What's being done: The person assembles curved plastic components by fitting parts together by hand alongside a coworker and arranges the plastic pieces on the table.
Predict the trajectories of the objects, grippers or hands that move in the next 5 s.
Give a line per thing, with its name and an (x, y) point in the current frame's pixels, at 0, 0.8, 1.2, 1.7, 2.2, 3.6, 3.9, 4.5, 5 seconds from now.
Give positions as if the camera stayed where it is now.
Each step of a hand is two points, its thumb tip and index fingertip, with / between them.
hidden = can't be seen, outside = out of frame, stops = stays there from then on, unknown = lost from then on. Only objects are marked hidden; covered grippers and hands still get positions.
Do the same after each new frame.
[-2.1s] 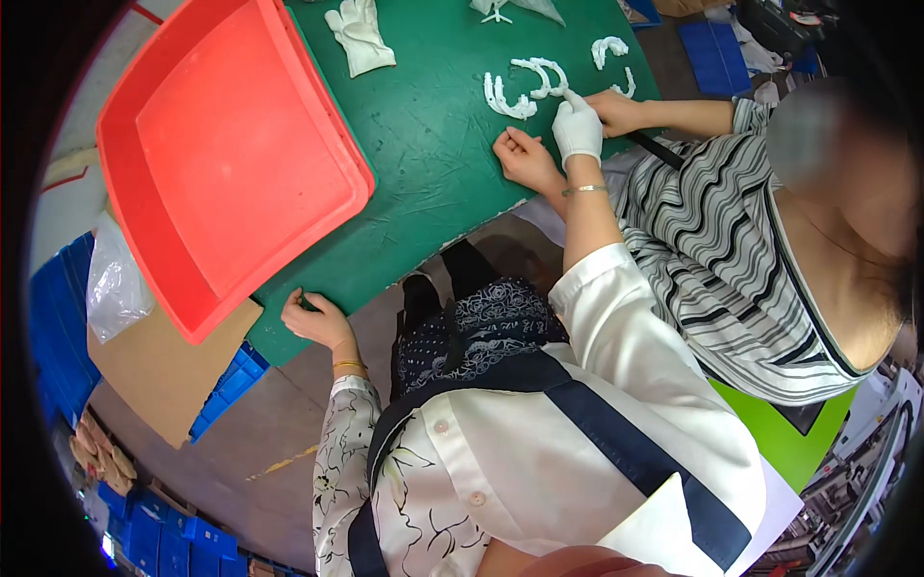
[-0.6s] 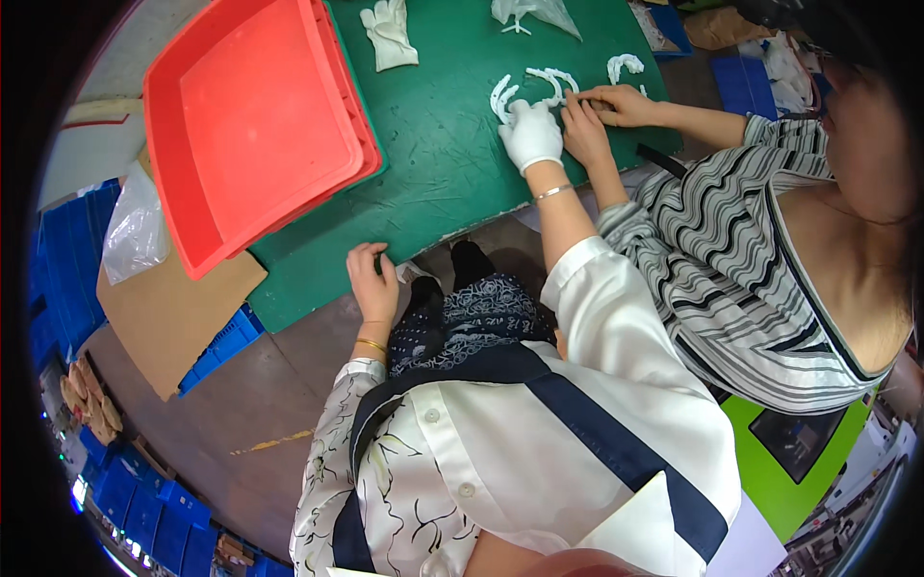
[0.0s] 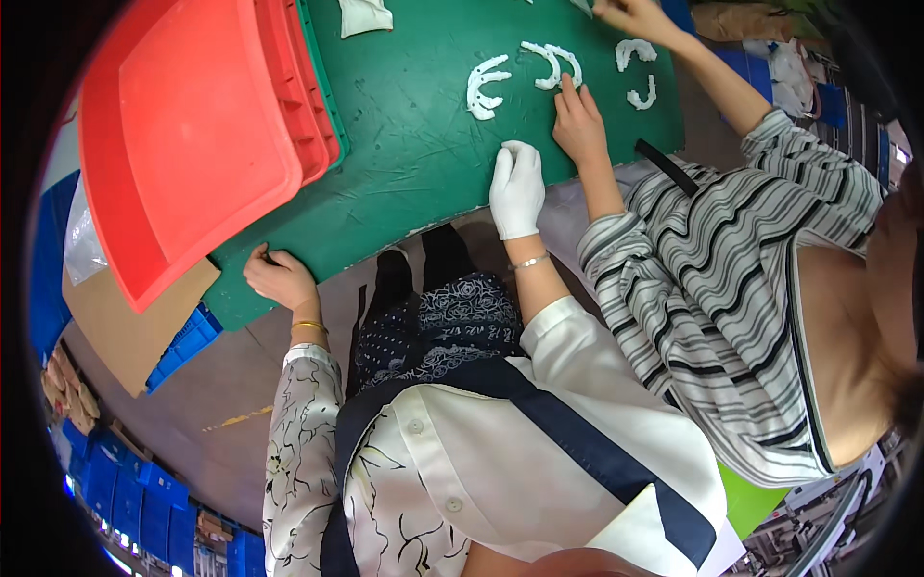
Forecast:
white curved plastic piece: (549, 63) (549, 63) (545, 63) (541, 87) (536, 81) stops
white curved plastic piece: (572, 62) (572, 62) (565, 59) (562, 89) (554, 105) (545, 103) stops
nested pair of white curved plastic pieces: (482, 89) (481, 86) (473, 89) (473, 89) (461, 90) stops
left hand: (273, 250)/(261, 246) (278, 256)/(269, 247) (314, 281)/(307, 272) (437, 156)/(451, 130) (465, 127)/(469, 101) (397, 237)/(391, 203) (341, 268)/(325, 242) (332, 287)/(270, 253) (332, 291)/(268, 257)
right hand: (503, 151)/(508, 148) (505, 109)/(504, 81) (548, 93)/(566, 69) (527, 118)/(545, 92) (532, 126)/(538, 112) (560, 62)/(616, 52) (569, 81)/(621, 66) (513, 153)/(522, 134) (524, 151)/(525, 143)

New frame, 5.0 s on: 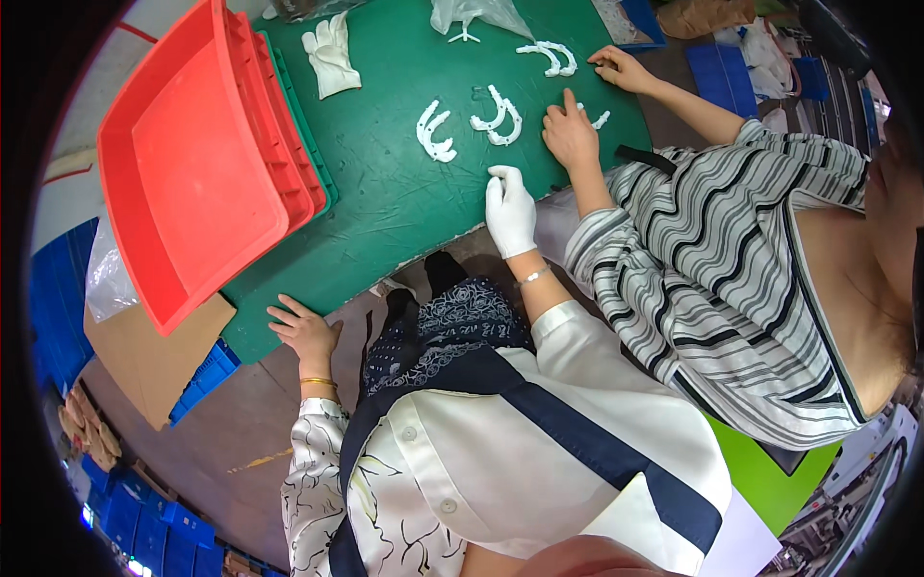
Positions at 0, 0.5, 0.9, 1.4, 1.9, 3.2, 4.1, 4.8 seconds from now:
white curved plastic piece: (546, 56) (546, 56) (546, 56) (546, 56) (546, 56) (538, 55) (475, 85) (382, 111)
left hand: (339, 326)/(279, 295) (338, 328)/(278, 297) (337, 334)/(278, 303) (337, 335)/(277, 305) (336, 335)/(277, 304) (340, 331)/(280, 303) (424, 194)/(408, 163) (399, 119)/(417, 122)
right hand: (496, 180)/(496, 172) (516, 107)/(525, 100) (545, 89)/(560, 83) (540, 97)/(556, 90) (543, 99)/(558, 91) (535, 70)/(542, 70) (491, 115)/(480, 110) (548, 74)/(563, 68)

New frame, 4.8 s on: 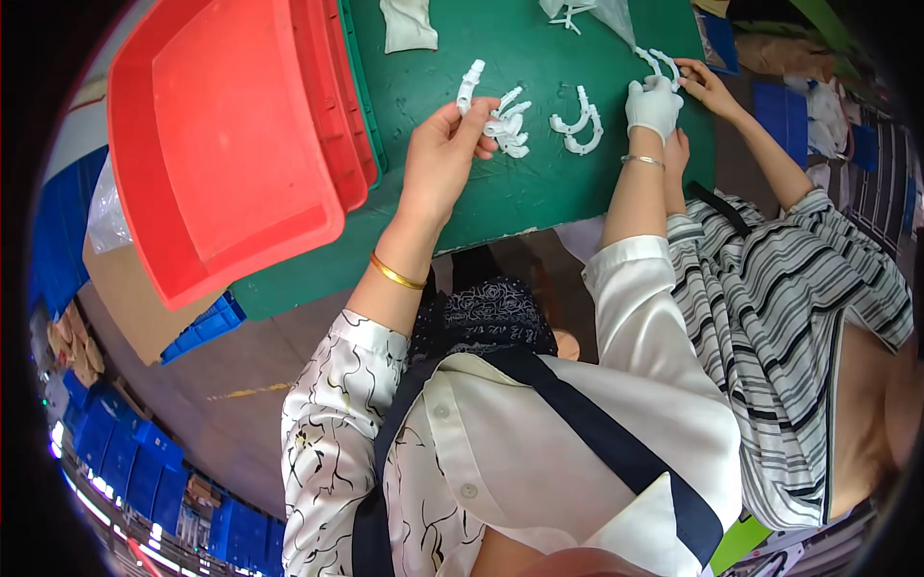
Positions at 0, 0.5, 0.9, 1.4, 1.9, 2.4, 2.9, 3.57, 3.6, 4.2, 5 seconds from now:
white curved plastic piece: (468, 92) (502, 101) (513, 121) (490, 124) (439, 110) (458, 135) (461, 154) (407, 218) (406, 217) (411, 218) (417, 212)
white curved plastic piece: (651, 65) (587, 80) (543, 108) (510, 98) (458, 83) (484, 100) (489, 117) (422, 184) (422, 182) (427, 172) (427, 172)
white curved plastic piece: (670, 66) (670, 66) (670, 66) (670, 66) (666, 62) (537, 64) (510, 107) (438, 186) (438, 185) (445, 179) (434, 170)
left hand: (483, 103)/(499, 109) (516, 111)/(523, 115) (529, 132)/(530, 143) (513, 128)/(517, 134) (473, 113)/(486, 117) (487, 126)/(499, 127) (485, 142)/(496, 145) (433, 204)/(429, 199) (432, 204)/(425, 197) (424, 216)/(405, 197) (334, 282)/(305, 251)
right hand: (633, 83)/(649, 82) (608, 107)/(589, 102) (575, 139)/(551, 136) (613, 84)/(610, 89) (662, 77)/(674, 73) (572, 92)/(539, 83) (548, 125)/(514, 118) (458, 191)/(448, 188) (459, 190)/(449, 187) (473, 188)/(465, 171) (496, 223)/(497, 211)

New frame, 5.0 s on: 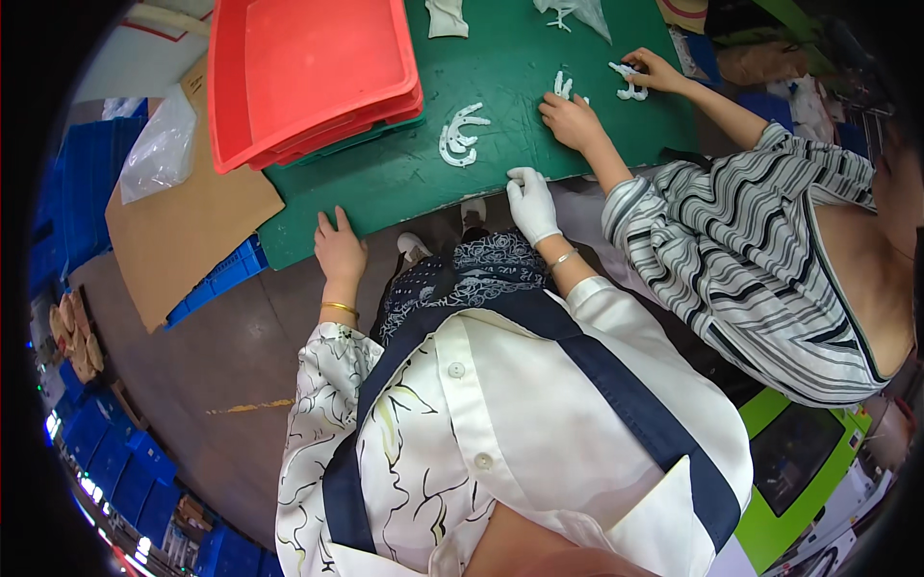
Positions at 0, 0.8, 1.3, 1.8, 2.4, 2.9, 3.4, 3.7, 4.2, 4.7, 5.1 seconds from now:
white curved plastic piece: (448, 151) (448, 151) (448, 151) (448, 151) (448, 151) (448, 151) (448, 151) (448, 151) (466, 152) (457, 145) (485, 159)
white curved plastic piece: (458, 124) (458, 124) (458, 124) (458, 124) (458, 124) (458, 124) (458, 124) (458, 124) (463, 126) (467, 123) (486, 134)
white curved plastic piece: (462, 130) (462, 130) (462, 130) (462, 130) (462, 130) (462, 130) (462, 130) (462, 130) (475, 132) (481, 115) (500, 112)
left hand: (359, 242)/(337, 208) (360, 240)/(334, 207) (360, 242)/(333, 208) (360, 242)/(332, 209) (360, 241)/(333, 208) (359, 242)/(334, 209) (359, 240)/(336, 207) (451, 185)/(446, 145) (463, 166)/(463, 139) (477, 141)/(482, 135) (483, 148)/(475, 146)
right hand: (514, 183)/(514, 175) (512, 178)/(512, 173) (511, 178)/(511, 174) (511, 178)/(512, 175) (512, 178)/(513, 175) (511, 178)/(512, 175) (544, 133)/(548, 125) (494, 137)/(494, 118) (474, 140)/(472, 141) (492, 122)/(491, 136) (495, 121)/(502, 126)

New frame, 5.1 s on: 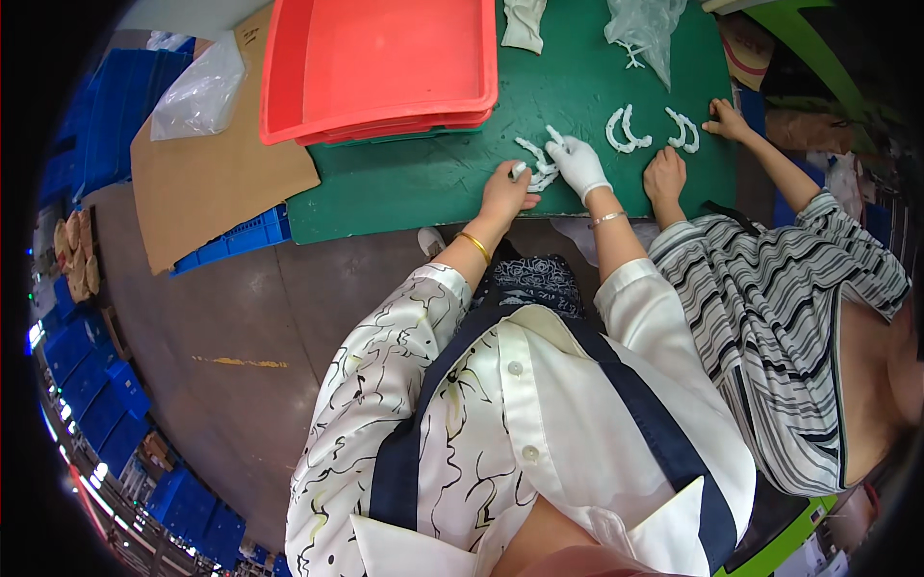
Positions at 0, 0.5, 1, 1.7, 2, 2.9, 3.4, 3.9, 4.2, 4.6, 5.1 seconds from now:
white curved plastic piece: (537, 156) (529, 154) (529, 154) (526, 143) (526, 143) (521, 139) (517, 141) (513, 132) (518, 123) stops
white curved plastic piece: (556, 137) (556, 120) (553, 122) (553, 122) (553, 122) (553, 122) (553, 122) (553, 122) (556, 115) stops
left hand: (531, 169)/(522, 164) (512, 185)/(496, 173) (517, 190)/(498, 171) (514, 185)/(504, 174) (517, 187)/(506, 175) (506, 149)/(518, 148) (508, 155)/(518, 154) (508, 149)/(502, 145) (502, 159)/(500, 144) (491, 171)/(520, 145) (495, 167)/(522, 142)
right hand: (548, 144)/(553, 150) (550, 120)/(561, 103) (551, 171)/(557, 145) (525, 153)/(541, 160) (528, 152)/(542, 159) (554, 147)/(543, 150) (553, 129)/(544, 134) (568, 134)/(575, 138) (561, 127)/(575, 136) (571, 159)/(578, 162) (527, 197)/(536, 187)

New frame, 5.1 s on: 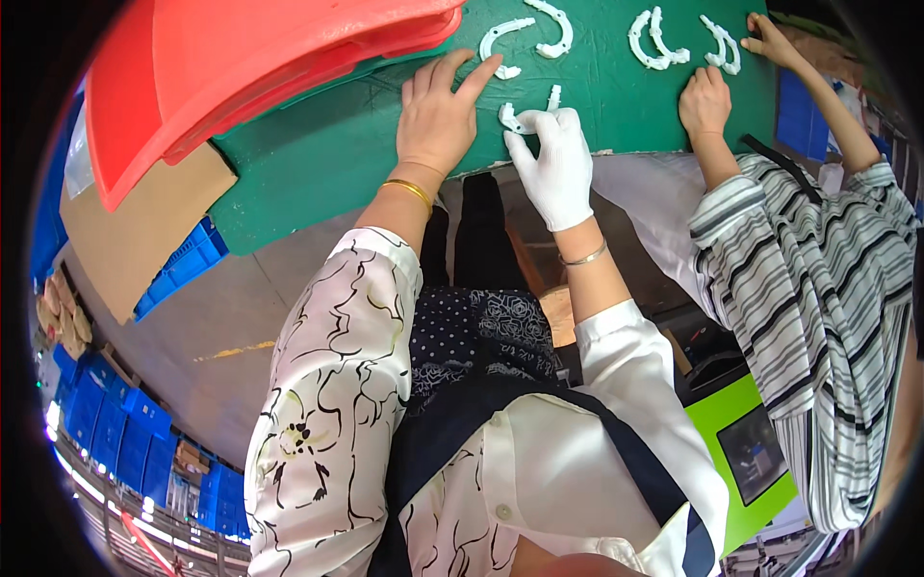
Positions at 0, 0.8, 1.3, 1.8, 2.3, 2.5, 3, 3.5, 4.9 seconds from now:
white curved plastic piece: (528, 121) (610, 112) (574, 72) (567, 59) stops
white curved plastic piece: (492, 39) (492, 39) (492, 39) (492, 39) (492, 39) (492, 39) (494, 34) (487, 52) (614, 46)
right hand: (516, 135)/(527, 121) (639, 120)/(620, 108) (567, 108)/(578, 82) (551, 84)/(571, 67) (551, 80)/(574, 60) (538, 98)/(557, 77) (495, 91)/(511, 69) (486, 102)/(489, 91) (604, 82)/(636, 79)

